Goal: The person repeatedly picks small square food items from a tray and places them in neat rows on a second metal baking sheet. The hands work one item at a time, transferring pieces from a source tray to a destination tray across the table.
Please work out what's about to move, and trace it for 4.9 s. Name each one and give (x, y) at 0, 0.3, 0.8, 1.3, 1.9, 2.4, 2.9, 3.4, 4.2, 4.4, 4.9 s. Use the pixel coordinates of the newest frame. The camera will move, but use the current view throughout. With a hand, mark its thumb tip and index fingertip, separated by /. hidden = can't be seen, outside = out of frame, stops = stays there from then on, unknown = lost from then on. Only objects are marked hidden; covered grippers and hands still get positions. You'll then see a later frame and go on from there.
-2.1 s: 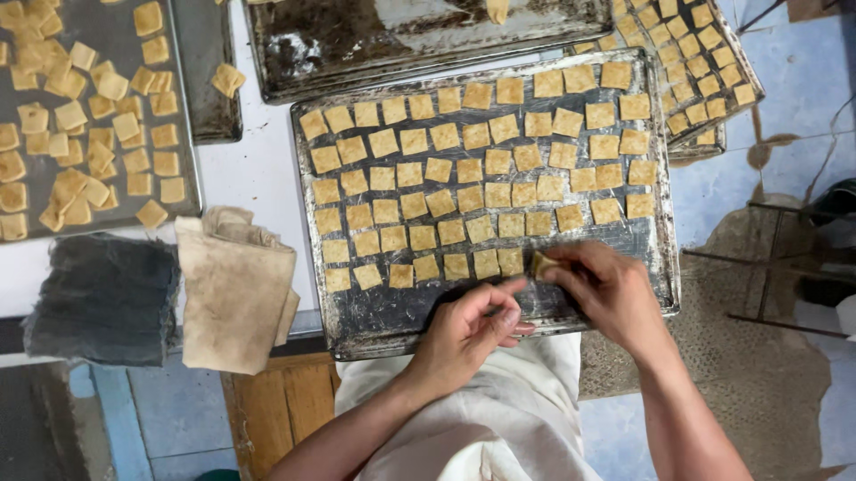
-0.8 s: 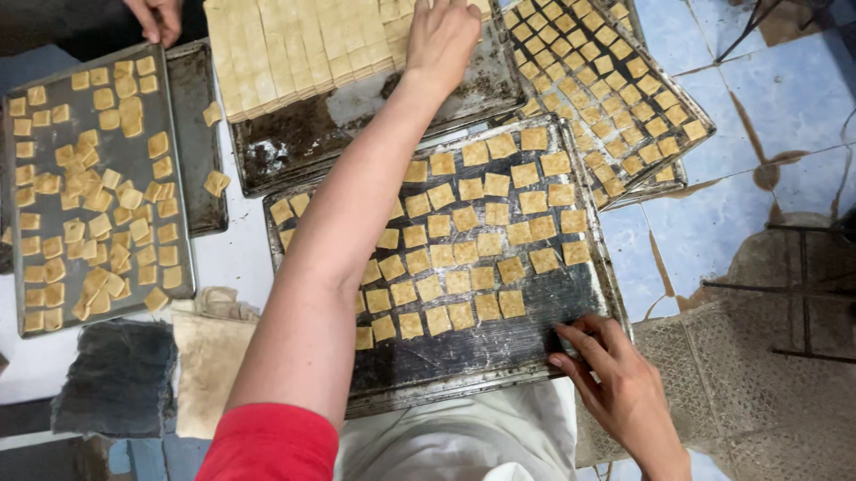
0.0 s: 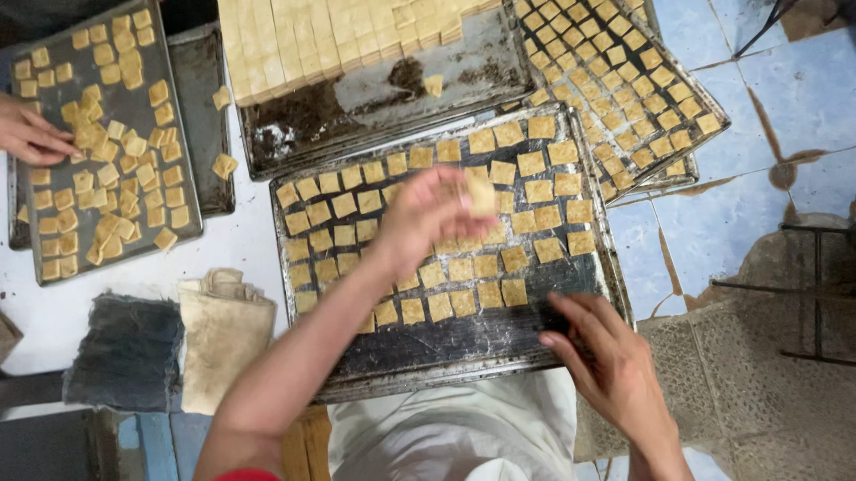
small stack of dough squares: (477, 198) (477, 316) (466, 333) (493, 343) (500, 340) (506, 348) (517, 354) (525, 349) (536, 364) (544, 376) hidden
left hand: (464, 201)/(472, 189) (477, 318)/(483, 299) (467, 334)/(477, 315) (486, 355)/(498, 325) (503, 357)/(512, 324) (507, 359)/(519, 329) (515, 370)/(523, 337) (511, 355)/(525, 335) (523, 370)/(527, 355) (532, 374)/(535, 365) (534, 420)/(535, 414)
right hand: (544, 338)/(553, 296) (494, 321)/(492, 305) (485, 344)/(470, 314) (543, 332)/(540, 311) (516, 361)/(513, 345) (527, 361)/(528, 348) (536, 361)/(540, 331) (563, 356)/(566, 327) (601, 360)/(607, 343) (565, 380)/(570, 350) (568, 345)/(565, 324)

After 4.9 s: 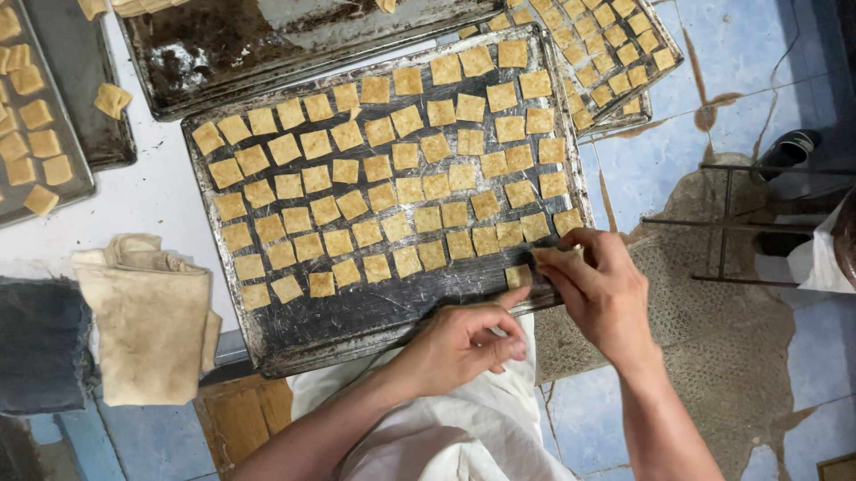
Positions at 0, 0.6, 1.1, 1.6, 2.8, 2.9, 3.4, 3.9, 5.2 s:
dough square: (519, 277) (509, 271) (502, 264) stops
small stack of dough squares: hidden hidden hidden hidden (241, 372) (239, 377) (248, 372) (258, 367) (298, 363)
dough square: hidden hidden hidden hidden (264, 357) (239, 333) (246, 344) stops
left hand: (518, 349)/(516, 344) (518, 367)/(526, 345) (401, 72)/(388, 45) outside (230, 382)/(237, 365) (230, 392)/(237, 370) (259, 383)/(268, 360) (265, 381)/(273, 357) (303, 376)/(315, 351)
right hand: (545, 272)/(543, 251) (573, 276)/(573, 252) (588, 276)/(597, 242) (591, 287)/(598, 257) (275, 357)/(268, 347) (254, 348)/(244, 334) (254, 384)/(242, 373) (264, 381)/(259, 373) (302, 378)/(289, 368)

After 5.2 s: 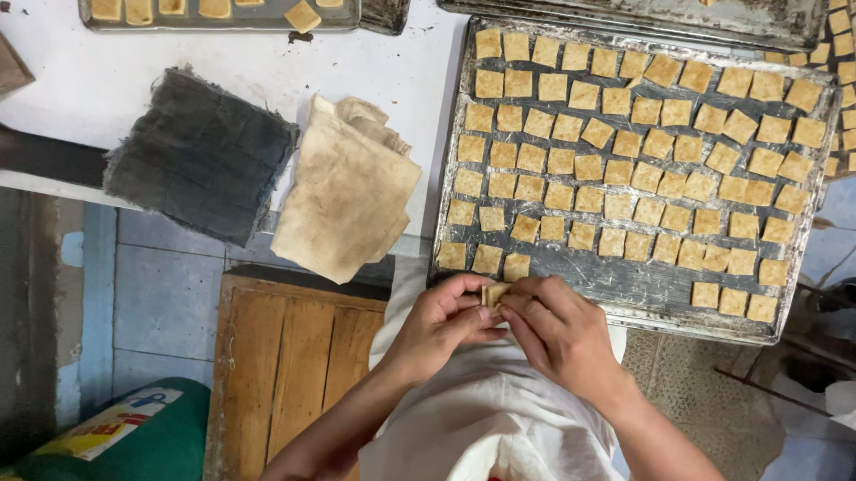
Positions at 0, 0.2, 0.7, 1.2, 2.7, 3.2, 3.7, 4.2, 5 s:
small stack of dough squares: (495, 295) (500, 300) (565, 303) hidden hidden hidden hidden hidden hidden
small stack of dough squares: hidden hidden hidden hidden (796, 8) (634, 303) (577, 303) (598, 318) (614, 321)
dough square: hidden hidden hidden hidden hidden hidden (647, 323) (637, 286) (637, 286)
left hand: (484, 308)/(497, 290) (486, 307)/(497, 289) (535, 332)/(537, 321) (561, 335)/(557, 331) (783, 19)/(775, 8) (622, 302)/(633, 282) (565, 296)/(579, 279) (589, 315)/(590, 308) (604, 310)/(605, 311)
right hand: (507, 313)/(507, 299) (551, 284)/(556, 275) (569, 312)/(569, 295) (611, 301)/(618, 279) (702, 339)/(729, 311) (653, 318)/(666, 300) (652, 331)/(654, 316) (662, 307)/(668, 292) (671, 326)/(685, 320)

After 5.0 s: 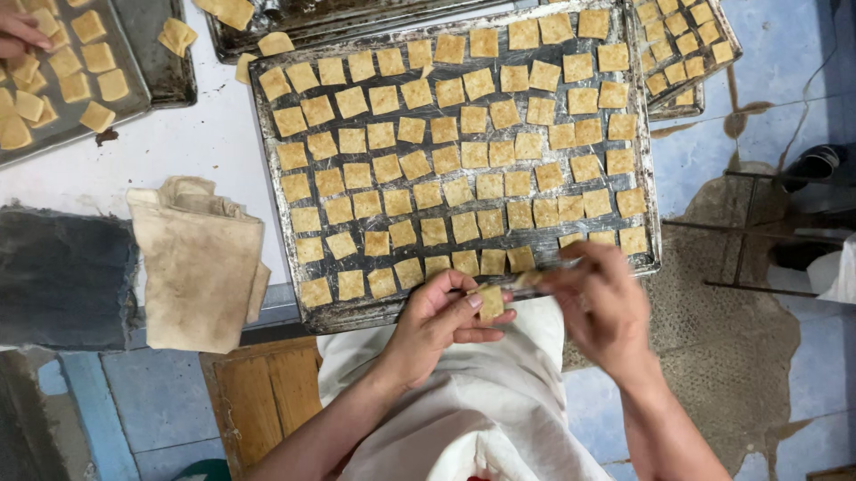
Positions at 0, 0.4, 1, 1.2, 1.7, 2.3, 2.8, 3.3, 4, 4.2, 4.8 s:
metal baking sheet with dough squares: (455, 163) (455, 163) (457, 166) (454, 168) (463, 160) outside outside outside stops
small stack of dough squares: (488, 302) (490, 304) (273, 251) (257, 247) (171, 234) (346, 137) (366, 172) (400, 163) (363, 181) (357, 189) (309, 174)
dough square: (530, 279) (554, 256) (559, 255) (559, 255) (559, 255) hidden hidden hidden hidden hidden hidden
dough square: hidden hidden hidden hidden hidden hidden hidden hidden hidden (371, 174) (264, 102)
left hand: (474, 295)/(478, 295) (475, 299)/(482, 296) (261, 256)/(258, 251) (241, 253)/(244, 242) (146, 245)/(160, 235) (339, 137)/(349, 126) (365, 172)/(368, 160) (387, 172)/(402, 146) (375, 201)/(384, 165) (350, 201)/(357, 180) (317, 187)/(314, 174)
right hand: (540, 288)/(544, 279) (560, 274)/(563, 256) (664, 227)/(664, 223) (636, 229)/(650, 249) (701, 258)/(635, 221) outside (672, 91)/(680, 77) (669, 154)/(663, 157) (377, 193)/(372, 176) (387, 168)/(388, 176) (315, 184)/(303, 166)

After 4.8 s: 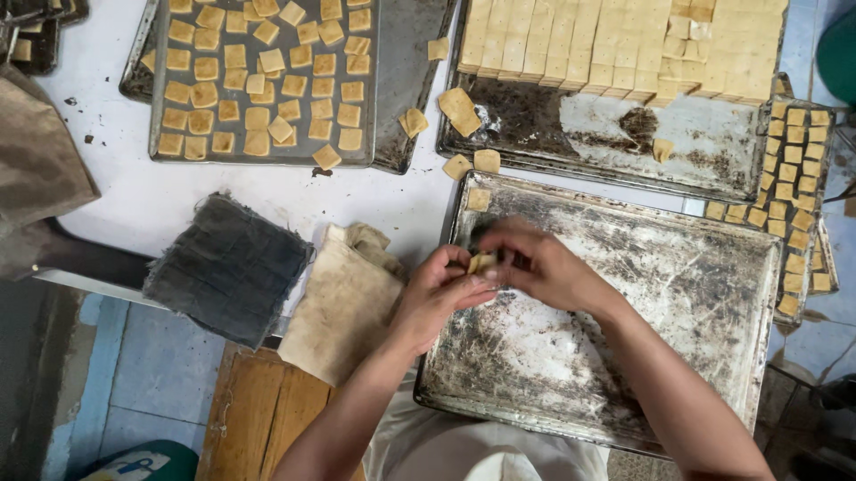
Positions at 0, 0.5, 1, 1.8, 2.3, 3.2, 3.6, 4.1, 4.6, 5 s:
dough square: (477, 199) (484, 191) (501, 194) (494, 188) (478, 192) stops
small stack of dough squares: hidden hidden hidden (666, 96) (551, 236) (519, 263) (549, 266) (552, 267) (580, 266) (586, 261)
dough square: hidden hidden hidden hidden hidden hidden hidden (588, 224) (601, 213) (611, 205)
left hand: (479, 275)/(476, 261) (480, 202)/(479, 175) (489, 200)/(500, 177) (494, 222)/(489, 187) (540, 255)/(543, 214) (508, 264)/(506, 261) (529, 257)/(535, 263) (537, 260)/(544, 265) (572, 264)/(572, 268) (573, 256)/(577, 257)
right hand: (491, 278)/(482, 257) (514, 193)/(518, 186) (533, 211)/(533, 186) (664, 90)/(670, 101) (557, 247)/(545, 222) (566, 201)/(573, 195) (564, 277)/(555, 253) (603, 223)/(600, 217) (604, 230)/(607, 223) (635, 231)/(636, 229)

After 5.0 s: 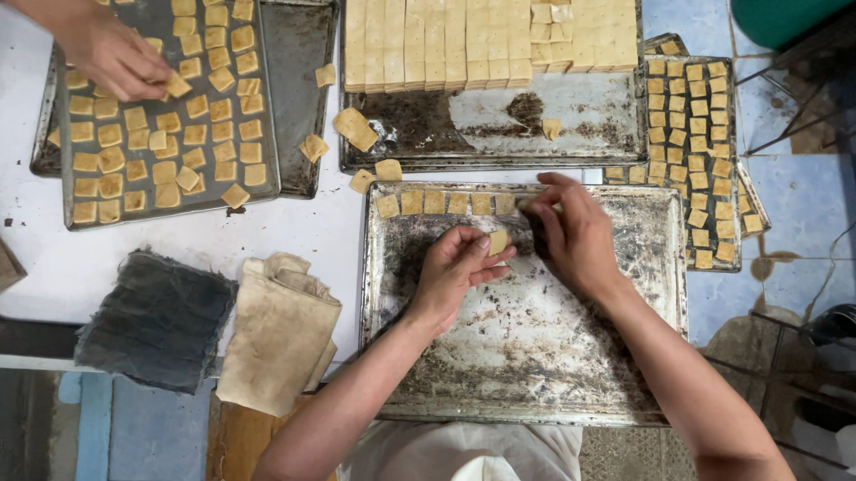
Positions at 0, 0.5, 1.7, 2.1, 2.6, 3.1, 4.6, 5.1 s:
small stack of dough squares: (498, 242) (539, 241) hidden hidden hidden hidden hidden hidden
dough square: (528, 206) (554, 177) stops
small stack of dough squares: hidden hidden hidden (490, 33) (553, 81) (560, 220) (555, 228) (569, 231)
dough square: hidden hidden hidden hidden hidden hidden (619, 202) (608, 178)
left hand: (484, 240)/(490, 241) (528, 246)/(534, 245) (531, 85)/(530, 61) (521, 38)/(513, 34) (548, 94)/(541, 89) (563, 224)/(571, 211) (549, 231)/(552, 218) (568, 232)/(567, 217)
right hand: (533, 204)/(534, 202) (547, 246)/(543, 242) (594, 248)/(592, 228) (604, 261)/(603, 244) (615, 249)/(614, 222) (577, 232)/(575, 217) (622, 206)/(622, 191) (631, 173)/(636, 162)

